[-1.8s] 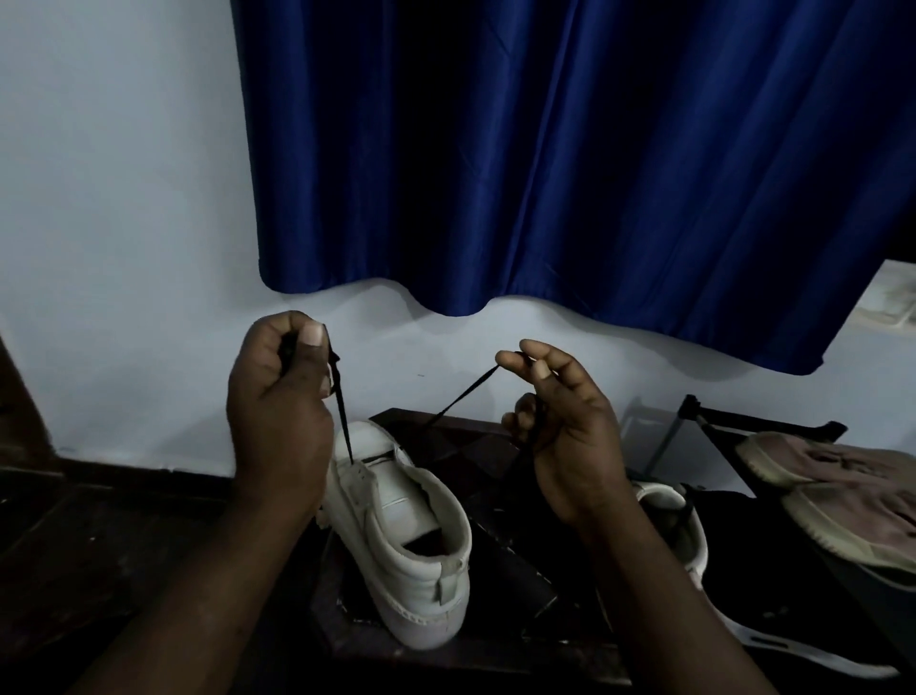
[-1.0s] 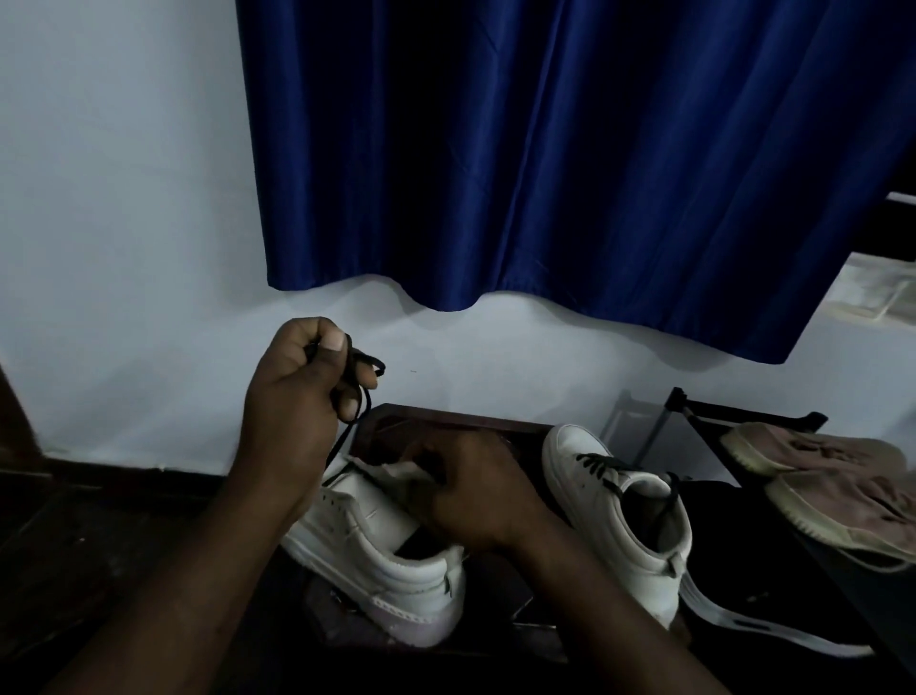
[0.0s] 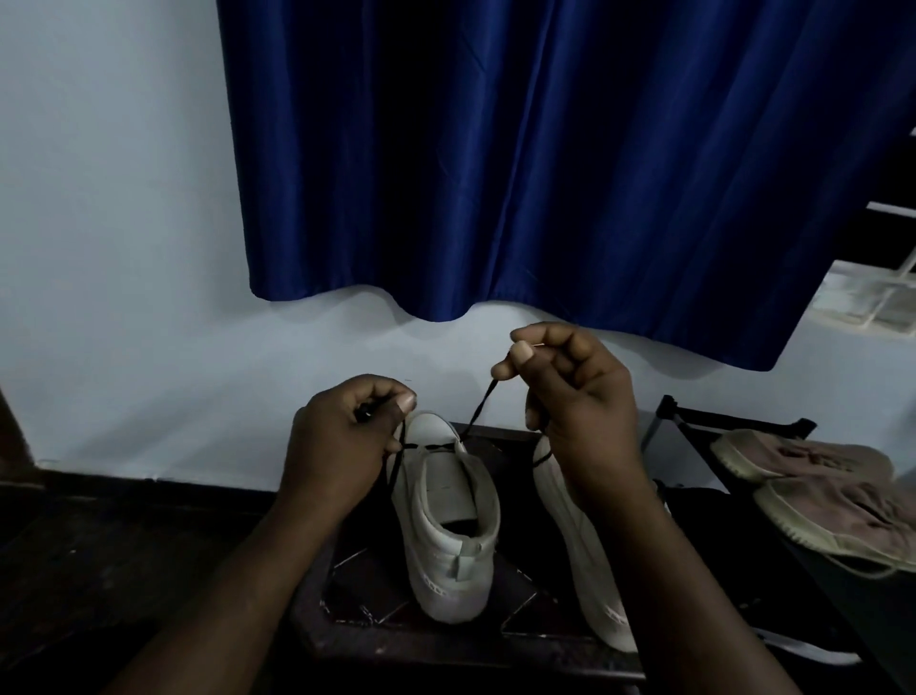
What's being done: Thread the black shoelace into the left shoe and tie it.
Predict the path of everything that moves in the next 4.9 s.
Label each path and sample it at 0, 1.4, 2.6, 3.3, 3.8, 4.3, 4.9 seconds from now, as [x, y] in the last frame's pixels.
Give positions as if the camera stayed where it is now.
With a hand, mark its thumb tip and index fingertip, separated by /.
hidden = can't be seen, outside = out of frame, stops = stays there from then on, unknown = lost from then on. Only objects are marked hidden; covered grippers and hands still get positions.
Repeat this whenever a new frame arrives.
black shoelace: [472, 418] [545, 287] [595, 249] [612, 243] [617, 233] [631, 228] [601, 256]
left hand: [406, 396]/[411, 398] outside outside outside outside outside outside
right hand: [525, 348]/[520, 344] outside/[600, 16] outside outside outside outside outside

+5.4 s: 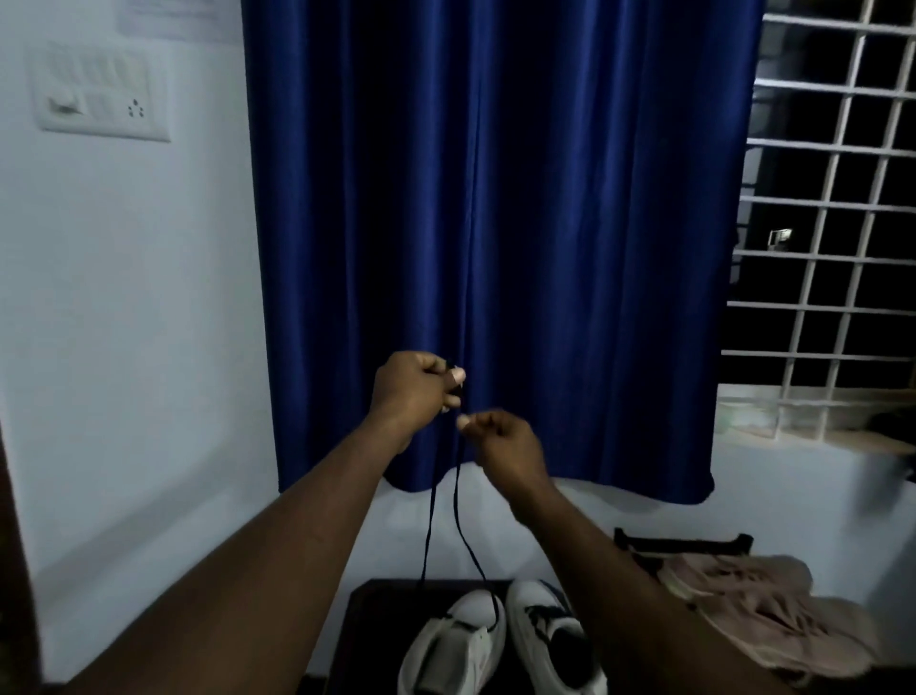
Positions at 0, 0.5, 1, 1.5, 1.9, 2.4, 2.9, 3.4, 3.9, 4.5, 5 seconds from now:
white sneaker: [452, 652] [452, 652] [431, 681] [430, 688] [430, 652] stops
black shoelace: [457, 502] [452, 526] [455, 578] [453, 565] [422, 498] [462, 454] [467, 440] [469, 428] [472, 418] [470, 419] [470, 426]
left hand: [456, 372]/[454, 382] [434, 418]/[443, 420] [444, 599]/[450, 602] [440, 587]/[444, 593] [432, 421]/[439, 423] [446, 266]/[450, 285] [444, 255]/[448, 244] [443, 230]/[435, 220] [455, 209]/[460, 206] [463, 201]/[466, 197] [462, 203]/[465, 199]
right hand: [463, 419]/[462, 431] [470, 593]/[474, 584] [460, 576]/[451, 589] [468, 542]/[453, 545] [457, 441]/[451, 440] [460, 264]/[447, 248] [478, 232]/[472, 233] [474, 217]/[464, 226] [484, 212]/[476, 218] [479, 205]/[473, 208] [479, 208]/[471, 211]

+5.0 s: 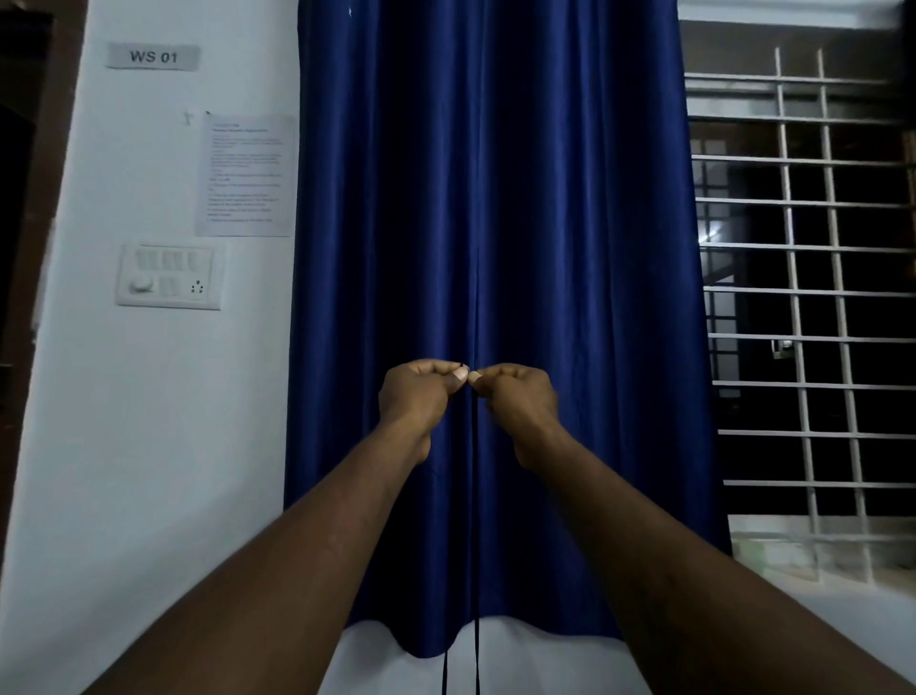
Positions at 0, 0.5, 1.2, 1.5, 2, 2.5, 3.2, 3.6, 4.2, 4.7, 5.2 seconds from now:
black shoelace: [477, 588] [466, 635] outside outside outside outside outside outside outside outside outside
left hand: [463, 371]/[465, 368] [442, 469]/[450, 475] outside outside outside outside outside outside outside outside outside
right hand: [478, 373]/[471, 376] [472, 480]/[459, 485] outside [480, 683]/[472, 678] outside outside outside outside outside outside outside

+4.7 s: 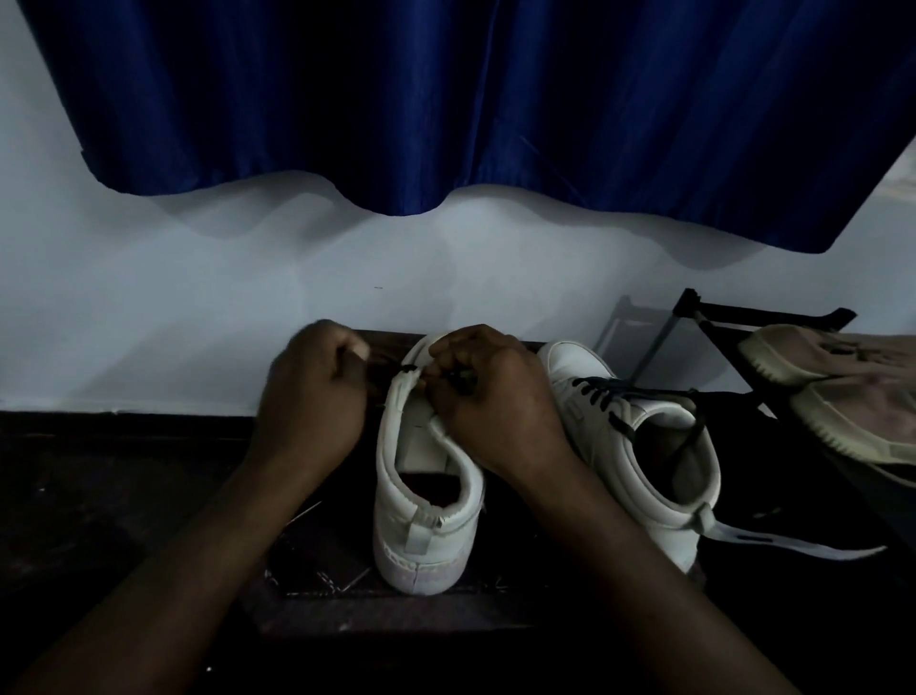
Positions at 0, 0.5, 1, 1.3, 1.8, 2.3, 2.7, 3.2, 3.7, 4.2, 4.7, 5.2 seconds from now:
black shoelace: [411, 368] [408, 369] [409, 371] [406, 372] [408, 370] [409, 370] [412, 370] [411, 372] [415, 374] [397, 320] [401, 285] [391, 364]
left hand: [350, 353]/[365, 358] [370, 390]/[401, 357] [244, 402]/[254, 395] [367, 395]/[395, 359] [259, 403]/[253, 387] [304, 391]/[306, 381] [384, 394]/[402, 372] [381, 345]/[374, 384] [376, 377]/[372, 392] [385, 278]/[392, 316] [331, 261]/[352, 307] [380, 285]/[377, 355]
right hand: [434, 381]/[430, 381] [437, 381]/[435, 376] [446, 383]/[445, 375] [445, 382]/[444, 375] [450, 381]/[445, 380] [445, 380]/[443, 376] [443, 384]/[442, 379] [445, 374]/[452, 358] [438, 380]/[441, 360] [395, 333]/[392, 314] [456, 295]/[444, 290] [397, 324]/[412, 358]

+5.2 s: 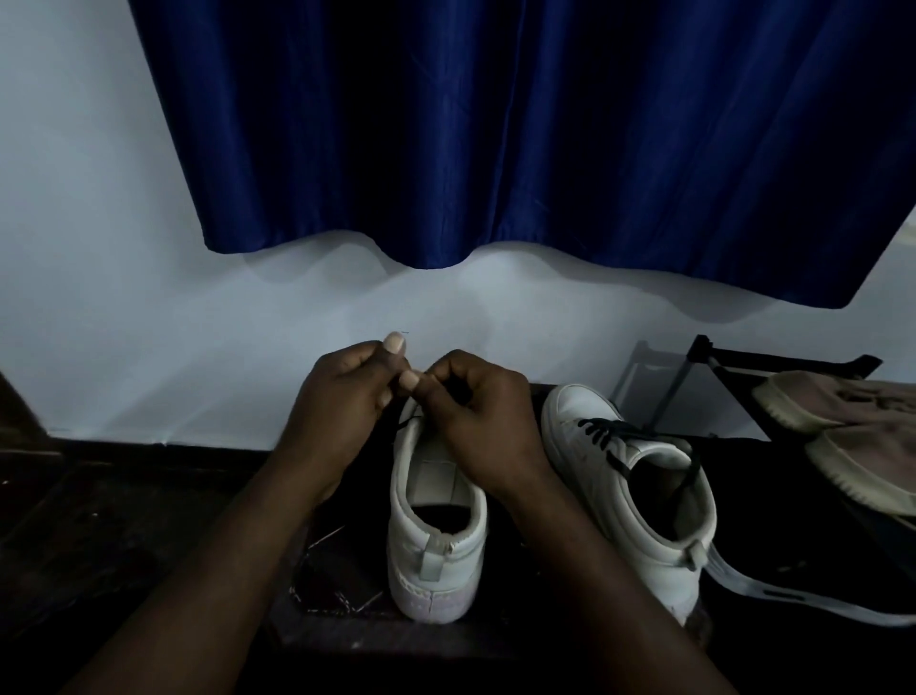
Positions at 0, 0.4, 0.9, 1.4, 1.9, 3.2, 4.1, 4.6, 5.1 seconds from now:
black shoelace: [408, 401] [442, 355] [409, 404] [436, 375] [418, 356] [433, 358] [442, 416] [424, 395] [449, 415]
left hand: [400, 333]/[397, 393] [359, 337]/[376, 337] [409, 363]/[384, 361] [403, 363]/[418, 349] [352, 334]/[362, 320] [392, 345]/[405, 341] [420, 379]/[446, 377] [469, 415]/[460, 401] [447, 389]/[451, 399]
right hand: [414, 367]/[426, 397] [514, 344]/[506, 363] [417, 389]/[412, 390] [468, 355]/[466, 354] [437, 367]/[444, 323] [457, 381]/[437, 315] [484, 414]/[487, 446] [501, 420]/[472, 423] [497, 423]/[468, 421]

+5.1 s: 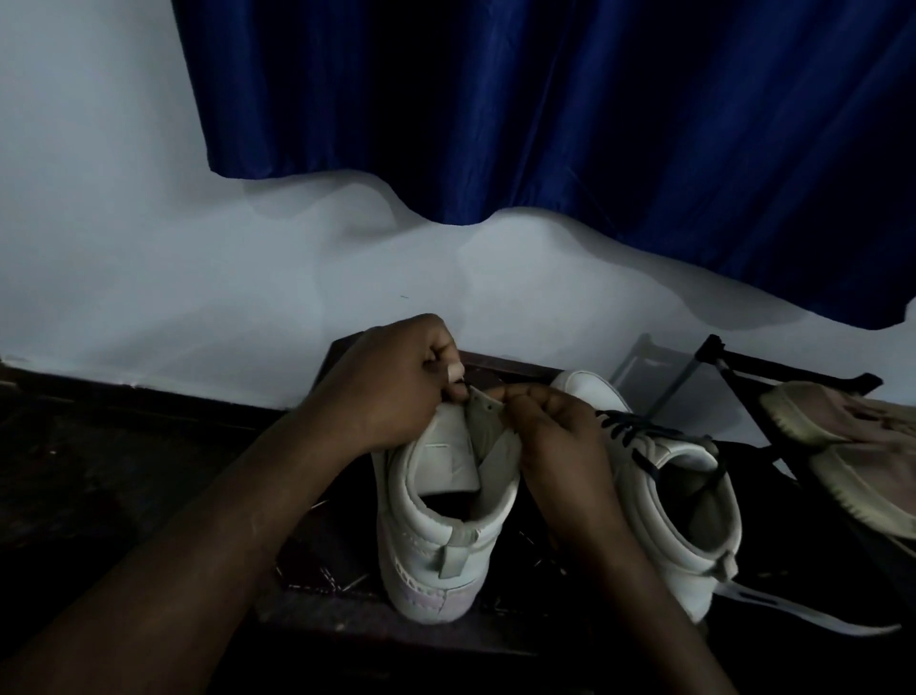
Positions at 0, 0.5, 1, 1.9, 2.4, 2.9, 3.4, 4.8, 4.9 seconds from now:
black shoelace: [458, 390] [467, 390] [452, 381] [471, 394] [461, 394] [512, 393] [467, 394] [438, 393] [434, 392]
left hand: [458, 362]/[462, 373] [461, 401]/[459, 383] [462, 388]/[445, 376] [463, 403]/[460, 385] [458, 404]/[472, 382] [453, 405]/[474, 384] [457, 401]/[476, 378] [422, 401]/[407, 414] [413, 397]/[404, 414]
right hand: [511, 404]/[477, 399] [505, 400]/[473, 398] [504, 399]/[476, 406] [542, 354]/[528, 365] [479, 409]/[473, 408] [627, 305]/[637, 292] [499, 354]/[517, 423] [484, 363]/[498, 358] [479, 348]/[476, 349]

